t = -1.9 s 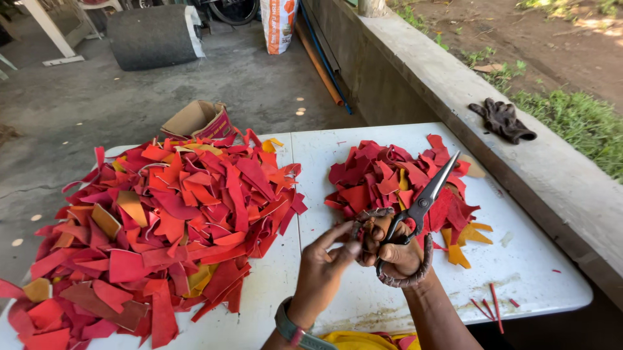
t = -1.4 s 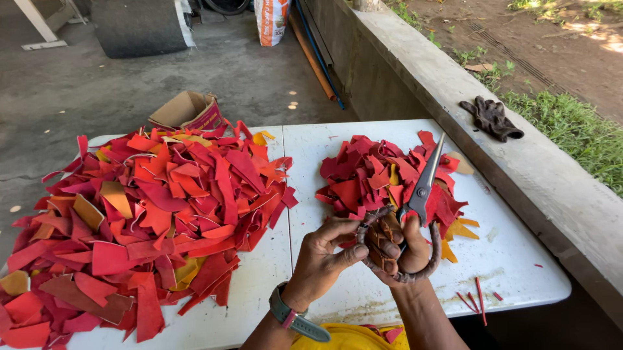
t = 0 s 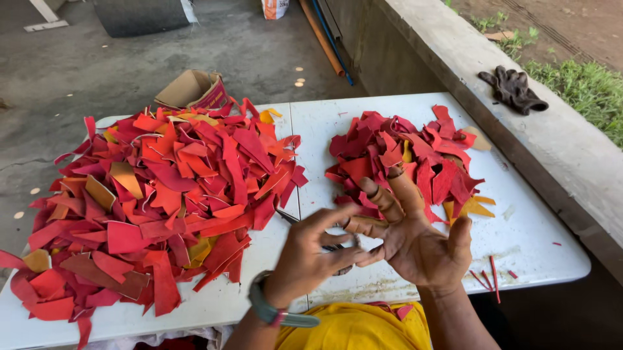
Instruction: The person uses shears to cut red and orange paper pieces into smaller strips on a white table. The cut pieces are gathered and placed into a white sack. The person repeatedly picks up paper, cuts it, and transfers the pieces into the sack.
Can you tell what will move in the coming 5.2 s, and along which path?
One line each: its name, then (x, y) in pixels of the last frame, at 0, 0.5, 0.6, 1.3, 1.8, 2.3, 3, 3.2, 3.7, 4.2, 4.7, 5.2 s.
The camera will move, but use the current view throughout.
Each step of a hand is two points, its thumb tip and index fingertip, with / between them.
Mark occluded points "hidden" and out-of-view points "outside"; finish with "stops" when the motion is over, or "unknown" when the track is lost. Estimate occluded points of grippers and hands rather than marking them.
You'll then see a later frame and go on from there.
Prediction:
black shears with wrapped handles: (295, 221) (295, 221) (295, 221) (295, 221) (295, 221) (295, 221) (295, 221) (295, 221) (295, 221) (295, 221) (314, 242) (339, 245)
left hand: (354, 255)/(350, 216) (331, 213)/(316, 187) (302, 209)/(298, 202) (378, 218)/(361, 224) (335, 201)/(339, 184) (351, 239)/(359, 229) (352, 257)/(369, 232) (345, 260)/(371, 239) (329, 259)/(316, 208) (387, 271)/(397, 266) (282, 213)/(297, 206) (320, 223)/(334, 213)
right hand: (471, 221)/(393, 172) (353, 313)/(332, 248) (342, 285)/(336, 246) (356, 232)/(340, 197) (344, 258)/(334, 239) (352, 320)/(342, 308) (363, 308)/(339, 252) (361, 314)/(335, 261) (353, 245)/(376, 238) (360, 299)/(381, 296) (333, 262)/(339, 239) (360, 279)/(350, 265)

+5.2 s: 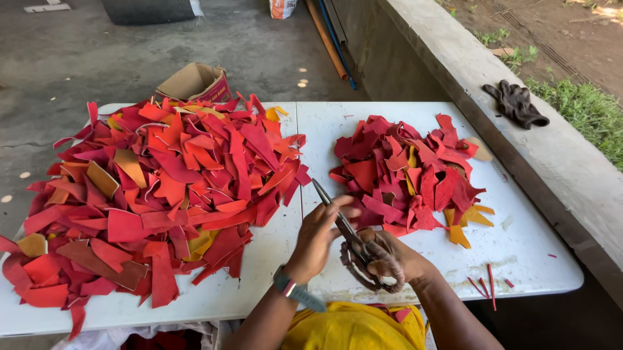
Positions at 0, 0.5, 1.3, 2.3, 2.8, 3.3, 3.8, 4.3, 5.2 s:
black shears with wrapped handles: (350, 236) (380, 225) (437, 250) (463, 232) (448, 229) (422, 217) (436, 184) (432, 184) (388, 202)
crimson paper scrap: (383, 207) (383, 207) (383, 207) (389, 210) (370, 202) (375, 194) (379, 207) (382, 209) (360, 237)
left hand: (331, 214)/(344, 204) (393, 207)/(386, 221) (422, 300)/(424, 272) (379, 212)/(373, 209) (378, 208)/(371, 211) (362, 209)/(359, 190) (362, 220)/(367, 213) (370, 237)/(385, 214) (357, 232)/(369, 195)
right hand: (368, 272)/(358, 257) (347, 271)/(354, 256) (407, 272)/(385, 280) (424, 235)/(424, 255) (412, 237)/(413, 254) (376, 223)/(386, 228) (392, 204)/(407, 210) (396, 205)/(410, 213) (368, 225)/(373, 222)

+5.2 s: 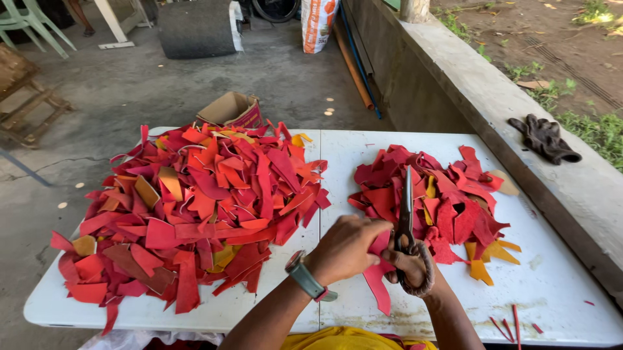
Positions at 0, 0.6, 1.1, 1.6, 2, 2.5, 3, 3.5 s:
black shears with wrapped handles: (406, 229) (432, 231) (421, 219) (428, 216) (425, 227) (430, 237) (450, 237) (417, 233)
crimson paper scrap: (378, 262) (385, 230) (384, 249) (387, 234) (392, 233) (370, 238) (375, 230) (361, 221)
left hand: (375, 257)/(388, 222) (375, 228)/(361, 227) (366, 259)/(358, 235) (371, 260)/(361, 232) (369, 228)/(367, 222) (367, 220)/(360, 209) (370, 248)/(360, 231) (365, 227)/(364, 213)
right hand: (387, 253)/(392, 250) (392, 244)/(393, 247) (398, 245)/(393, 246) (396, 235)/(394, 238) (387, 238)/(383, 242) (394, 250)/(394, 258) (407, 234)/(404, 241) (380, 244)/(381, 247)

